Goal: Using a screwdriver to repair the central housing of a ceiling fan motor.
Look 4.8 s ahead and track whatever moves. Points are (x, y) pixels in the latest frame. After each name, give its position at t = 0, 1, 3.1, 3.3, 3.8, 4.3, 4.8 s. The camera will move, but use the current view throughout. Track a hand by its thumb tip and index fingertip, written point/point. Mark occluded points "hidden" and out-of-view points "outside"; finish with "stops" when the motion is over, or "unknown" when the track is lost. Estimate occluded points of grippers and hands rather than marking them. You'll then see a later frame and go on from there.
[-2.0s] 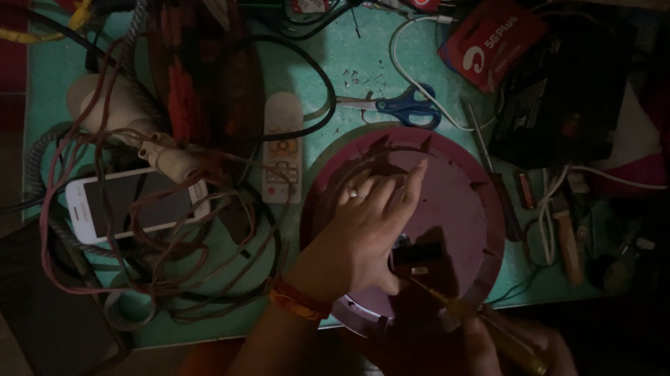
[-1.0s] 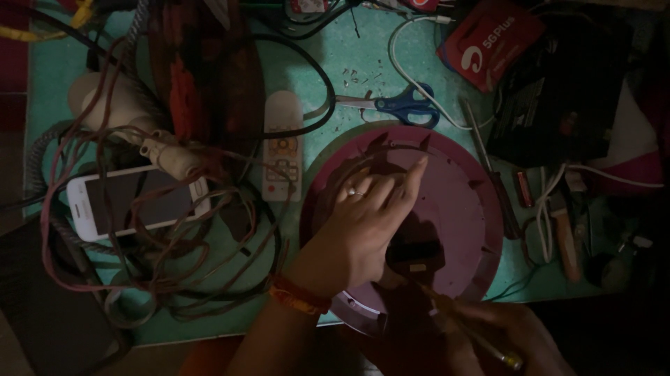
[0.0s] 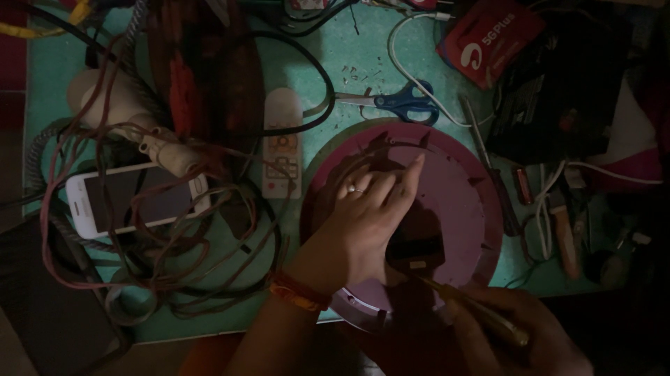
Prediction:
yellow-handled screwdriver: (469, 307) (617, 255) (569, 208) stops
long screwdriver with dark red handle: (498, 184) (498, 184) hidden (552, 306) (536, 300) (503, 297) (473, 303)
left hand: (398, 248)/(420, 159) (407, 289)/(417, 166) (406, 289)/(410, 155) (405, 288)/(410, 154) (405, 290)/(411, 155) (401, 290)/(408, 155) (398, 291)/(413, 154)
right hand: (466, 307)/(476, 289) (613, 273)/(629, 265) unknown

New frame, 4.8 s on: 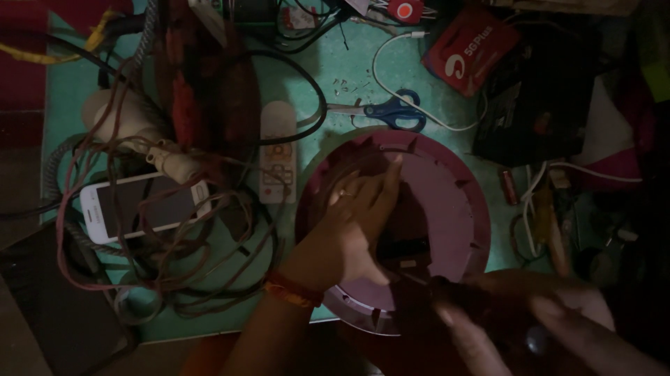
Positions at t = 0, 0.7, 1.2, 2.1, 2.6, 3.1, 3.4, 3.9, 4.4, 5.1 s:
long screwdriver with dark red handle: (467, 303) (462, 294) (485, 273) (493, 290) (482, 307) (479, 307) (484, 303) (491, 290) (486, 301) (495, 287)
right hand: (529, 283)/(499, 278) (488, 306)/(505, 264) (529, 298)/(522, 272) (450, 263)/(439, 257) (451, 271)/(432, 266) (485, 276)/(465, 274) (509, 292)/(479, 290) (566, 280)/(522, 288) (552, 294)/(522, 274) (520, 291)/(517, 280)

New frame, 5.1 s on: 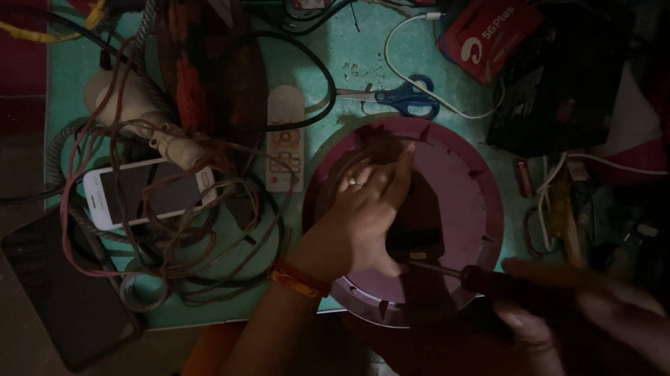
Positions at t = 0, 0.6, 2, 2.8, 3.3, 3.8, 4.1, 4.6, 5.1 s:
yellow-handled screwdriver: (559, 196) (559, 196) (559, 196) (499, 261) (474, 270) (472, 282) (469, 281) (467, 288) (468, 286)
long screwdriver with dark red handle: (502, 286) (561, 339) (506, 234) stops
left hand: (400, 280)/(406, 149) (403, 281)/(408, 156) (409, 282)/(419, 164) (409, 282)/(417, 166) (404, 282)/(411, 164) (405, 282)/(414, 164) (403, 283)/(415, 164) (406, 284)/(411, 158) (404, 280)/(410, 157)
right hand: (529, 292)/(525, 280) (550, 344)/(563, 343) (611, 259)/(628, 264) (528, 257)/(527, 249) (491, 265)/(494, 257) (480, 282)/(488, 269) (465, 277)/(473, 267) (457, 286)/(463, 269) (463, 292)/(462, 268)

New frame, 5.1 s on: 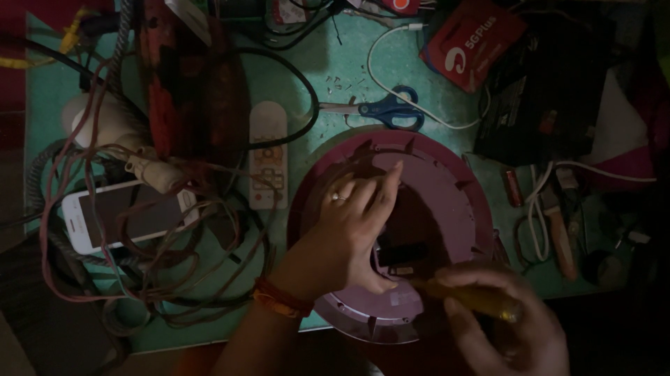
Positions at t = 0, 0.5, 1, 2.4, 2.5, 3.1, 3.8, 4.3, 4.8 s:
yellow-handled screwdriver: (461, 295) (460, 291) (464, 288) (462, 293) (458, 301) (451, 288) (448, 288) (444, 286) (439, 298)
right hand: (455, 305)/(454, 280) (447, 294)/(449, 282) (447, 291)/(459, 280) (456, 305)/(465, 280) (452, 309)/(459, 288) (438, 306)/(448, 297) (447, 318)/(438, 294) (441, 319)/(427, 295) (421, 321)/(407, 286)

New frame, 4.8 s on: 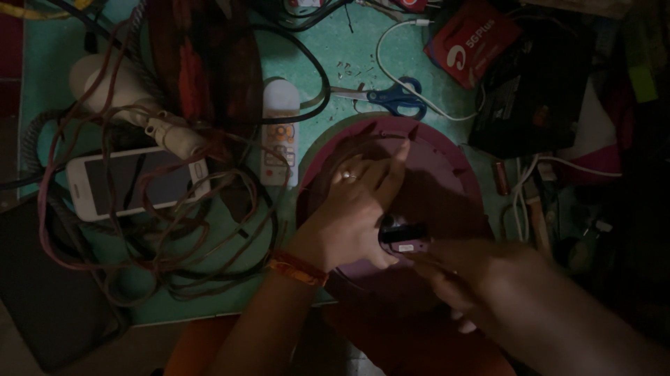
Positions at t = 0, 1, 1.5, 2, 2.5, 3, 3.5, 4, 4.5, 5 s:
yellow-handled screwdriver: (442, 268) (439, 264) (447, 258) (433, 250) (428, 246) hidden hidden hidden hidden (596, 229)
right hand: (428, 288)/(412, 259) (479, 319)/(432, 264) (460, 290)/(430, 268) (443, 256)/(427, 258) (424, 252)/(418, 270) (422, 262)/(411, 262) (455, 288)/(416, 257) (450, 296)/(452, 287) (459, 285)/(447, 267) (583, 279)/(590, 261)

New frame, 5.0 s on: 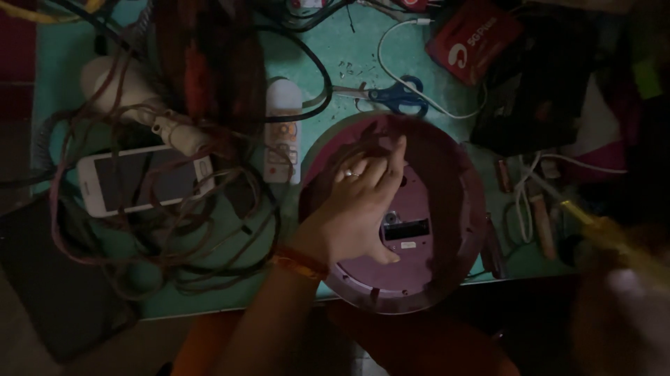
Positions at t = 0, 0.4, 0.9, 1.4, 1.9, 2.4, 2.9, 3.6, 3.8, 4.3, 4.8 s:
yellow-handled screwdriver: (599, 228) (501, 260) (470, 257) (457, 267) (438, 259) (441, 260) (444, 258) (456, 264) (449, 269) (447, 266) (443, 265)
left hand: (395, 264)/(403, 144) (393, 264)/(399, 144) (390, 267)/(396, 142) (385, 264)/(397, 143) (385, 262)/(397, 144) (377, 260)/(395, 153) (383, 264)/(393, 157) (385, 263)/(393, 144) (385, 262)/(394, 144) (387, 263)/(395, 143) (386, 270)/(393, 141)
right hand: (586, 278)/(593, 260) (512, 258)/(541, 249) (473, 261)/(504, 246) (465, 272)/(479, 254) (422, 264)/(444, 241) (424, 263)/(432, 244) (435, 263)/(434, 244) (452, 269)/(483, 239) (436, 271)/(467, 247) (431, 263)/(454, 250) (431, 266)/(454, 237)

